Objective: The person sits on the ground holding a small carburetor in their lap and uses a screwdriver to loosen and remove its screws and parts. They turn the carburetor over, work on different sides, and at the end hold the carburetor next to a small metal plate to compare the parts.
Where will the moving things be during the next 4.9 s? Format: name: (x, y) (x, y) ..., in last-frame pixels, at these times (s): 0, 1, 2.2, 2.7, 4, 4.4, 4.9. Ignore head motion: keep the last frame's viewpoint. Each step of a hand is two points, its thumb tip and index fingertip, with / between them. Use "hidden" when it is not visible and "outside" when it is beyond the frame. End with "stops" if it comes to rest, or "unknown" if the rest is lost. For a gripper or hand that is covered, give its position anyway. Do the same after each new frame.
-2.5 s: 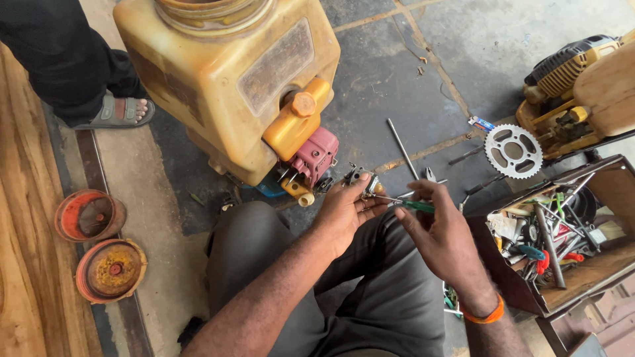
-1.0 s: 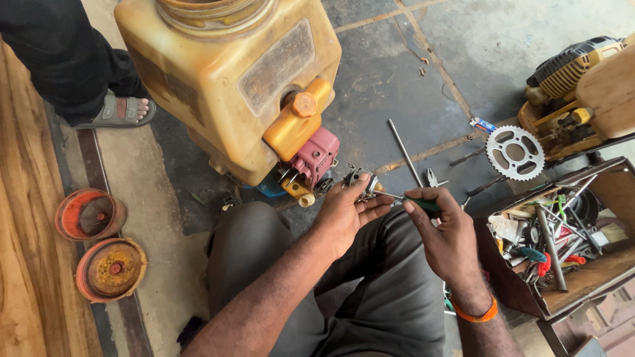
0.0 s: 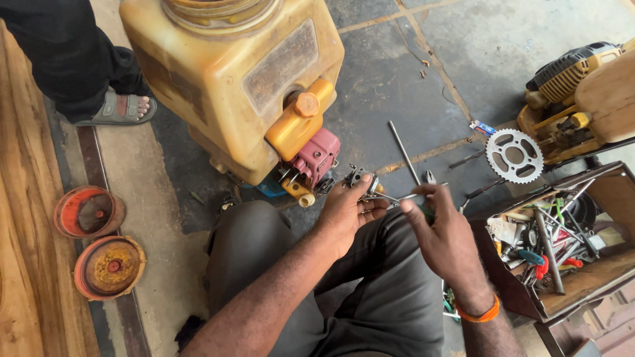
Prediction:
green-handled screwdriver: (410, 204) (407, 205) (419, 197) (420, 196) (414, 201) (414, 201) (418, 196)
right hand: (405, 209)/(418, 195) (403, 206)/(408, 201) (414, 201)/(420, 193) (414, 199)/(421, 191) (416, 203)/(418, 199) stops

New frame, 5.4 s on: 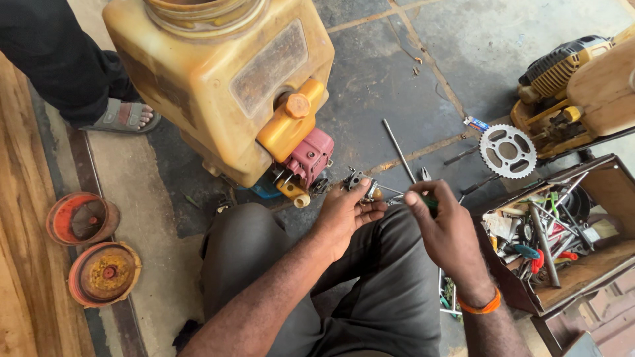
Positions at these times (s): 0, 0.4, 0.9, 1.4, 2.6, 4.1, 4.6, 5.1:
right hand: (409, 201)/(417, 191) (411, 199)/(419, 191) (406, 201)/(415, 186) (412, 198)/(422, 188) (409, 207)/(418, 197) (404, 213)/(415, 198) (406, 204)/(414, 197) (400, 212)/(408, 195)

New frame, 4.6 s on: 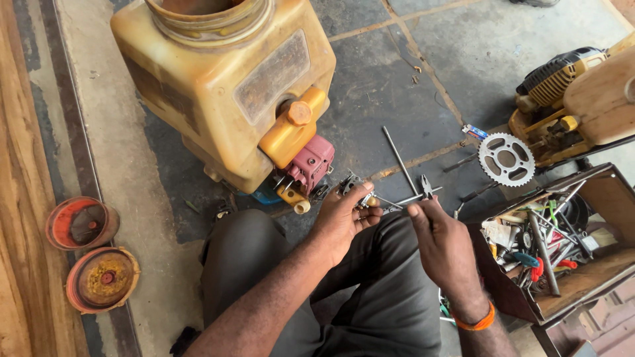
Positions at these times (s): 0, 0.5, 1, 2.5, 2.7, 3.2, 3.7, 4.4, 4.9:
small metal carburetor: (357, 192) (356, 191) (358, 192) (378, 202) (382, 203) (379, 216) (375, 217) (376, 218) (371, 213)
left hand: (368, 186)/(365, 192) (366, 185)/(362, 190) (369, 186)/(365, 191) (378, 194)/(381, 199) (379, 196)/(381, 198) (390, 204)/(390, 202) (385, 205)/(382, 206) (381, 205)/(382, 207) (378, 205)/(373, 198)
right hand: (407, 211)/(414, 204) (401, 219)/(409, 202) (404, 216)/(415, 200) (431, 206)/(432, 201) (408, 211)/(412, 196) (398, 218)/(402, 208) (395, 218)/(397, 211) (392, 222)/(398, 210) (392, 225)/(400, 221)

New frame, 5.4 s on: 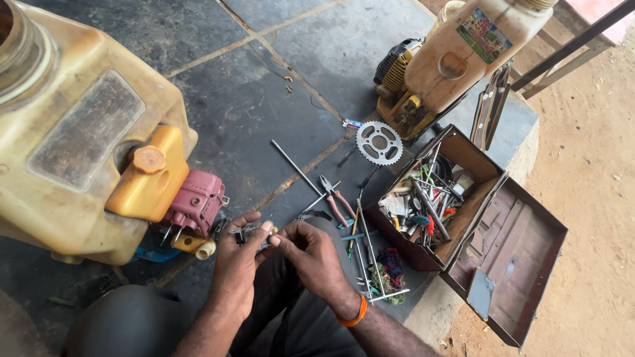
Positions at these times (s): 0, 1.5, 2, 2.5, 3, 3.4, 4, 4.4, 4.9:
small metal carburetor: (255, 235) (257, 300) (215, 326) (119, 342) (104, 313) (128, 310) (161, 301) (85, 298) (142, 302)
left hand: (266, 226)/(258, 216) (256, 271)/(262, 271) (223, 284)/(229, 288) (127, 302)/(145, 303) (118, 280)/(131, 282) (134, 285)/(144, 284) (164, 280)/(166, 280) (73, 282)/(96, 274) (137, 290)/(136, 281)
right hand: (273, 241)/(278, 242) (274, 317)/(270, 301) (237, 333)/(223, 328) (150, 344)/(131, 342) (125, 320)/(104, 313) (140, 320)/(125, 301) (180, 311)/(169, 293) (183, 276)/(184, 271) (170, 311)/(166, 297)

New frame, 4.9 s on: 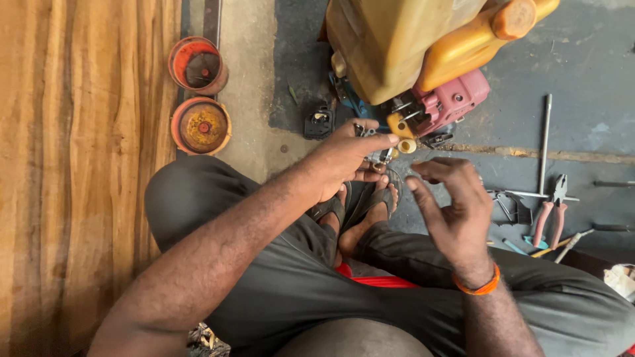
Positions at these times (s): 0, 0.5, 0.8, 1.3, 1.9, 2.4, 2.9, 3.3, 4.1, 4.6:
small metal carburetor: (377, 151) (366, 172) (348, 175) (351, 165) (370, 171) (364, 174) stops
left hand: (393, 139)/(378, 129) (381, 161)/(365, 145) (363, 164)/(346, 148) (363, 154)/(347, 141) (384, 163)/(369, 150) (377, 163)/(361, 154) stops
right hand: (408, 182)/(420, 169) (384, 192)/(389, 177) (363, 191)/(367, 180) (370, 186)/(378, 169) (386, 189)/(393, 176) (381, 191)/(388, 179) (380, 189)/(385, 178) (381, 192)/(384, 179) (381, 185)/(385, 175) (380, 187)/(384, 176)

